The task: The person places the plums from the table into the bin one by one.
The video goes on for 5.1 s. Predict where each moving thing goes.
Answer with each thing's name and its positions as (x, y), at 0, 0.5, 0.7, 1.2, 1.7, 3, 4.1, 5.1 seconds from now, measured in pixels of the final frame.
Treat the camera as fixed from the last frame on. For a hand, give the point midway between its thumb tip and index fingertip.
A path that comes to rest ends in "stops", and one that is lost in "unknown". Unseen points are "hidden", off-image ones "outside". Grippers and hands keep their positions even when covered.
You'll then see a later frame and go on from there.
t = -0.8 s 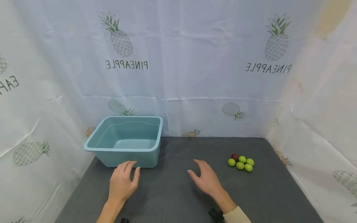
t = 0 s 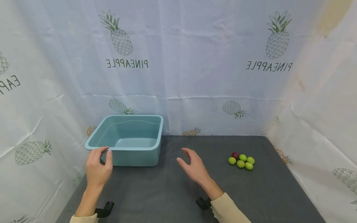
light blue plastic bin: (128, 141) (128, 141) (128, 141) (128, 141) (128, 141) (132, 142) (140, 144) (147, 146)
left hand: (106, 151) (93, 147) (88, 144) (86, 139) (87, 136) (97, 139) (105, 140) (112, 142)
right hand: (179, 155) (173, 149) (171, 146) (165, 142) (158, 138) (161, 138) (170, 139) (178, 141)

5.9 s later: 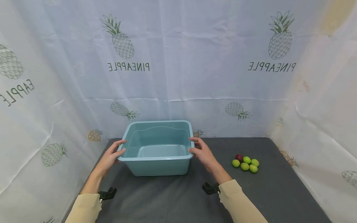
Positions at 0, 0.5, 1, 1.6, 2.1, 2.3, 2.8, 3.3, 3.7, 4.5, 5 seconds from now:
light blue plastic bin: (158, 149) (163, 148) (168, 149) (172, 149) (177, 149) (180, 150) (184, 151) (187, 152) (189, 155) (192, 158) (193, 160)
left hand: (123, 145) (128, 145) (133, 146) (138, 146) (144, 147) (147, 147) (151, 148) (154, 149) (156, 152) (157, 157) (158, 158)
right hand: (190, 145) (194, 144) (199, 146) (205, 145) (211, 146) (214, 147) (220, 148) (224, 149) (226, 152) (231, 157) (232, 158)

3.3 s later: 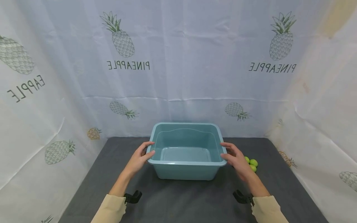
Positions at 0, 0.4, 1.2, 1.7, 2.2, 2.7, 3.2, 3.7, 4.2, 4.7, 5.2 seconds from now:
light blue plastic bin: (186, 152) (189, 155) (191, 158) stops
left hand: (153, 149) (155, 152) (157, 156) (157, 158) (157, 156) (159, 151) stops
right hand: (223, 150) (226, 153) (230, 157) (231, 158) (231, 159) (231, 158) (233, 159) (239, 161) (249, 160) (253, 167) (253, 170)

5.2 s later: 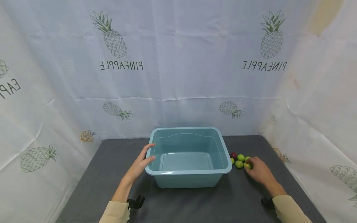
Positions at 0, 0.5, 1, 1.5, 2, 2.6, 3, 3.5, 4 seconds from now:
green plum: (248, 166) (248, 167) (247, 167) (244, 164) (242, 159) (237, 149) (230, 143) (219, 136) (206, 133)
right hand: (248, 168) (248, 170) (247, 169) (243, 166) (242, 162) (238, 152) (230, 145) (218, 139) (205, 135)

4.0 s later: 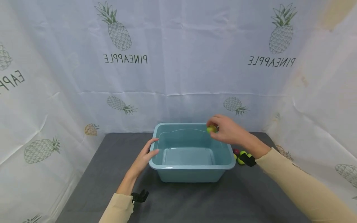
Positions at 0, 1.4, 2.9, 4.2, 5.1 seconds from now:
green plum: (211, 129) (184, 126) (175, 141) (164, 158) (164, 158)
right hand: (210, 132) (182, 128) (173, 143) (190, 132) (217, 128)

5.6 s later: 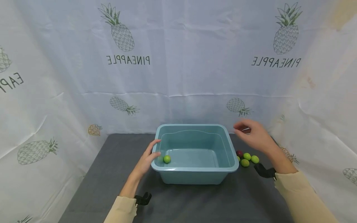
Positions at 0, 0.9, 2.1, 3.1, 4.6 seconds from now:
green plum: (255, 159) (255, 159) (255, 159) (254, 160) (252, 152)
right hand: (236, 131) (253, 143) (260, 155) (256, 159) (252, 152)

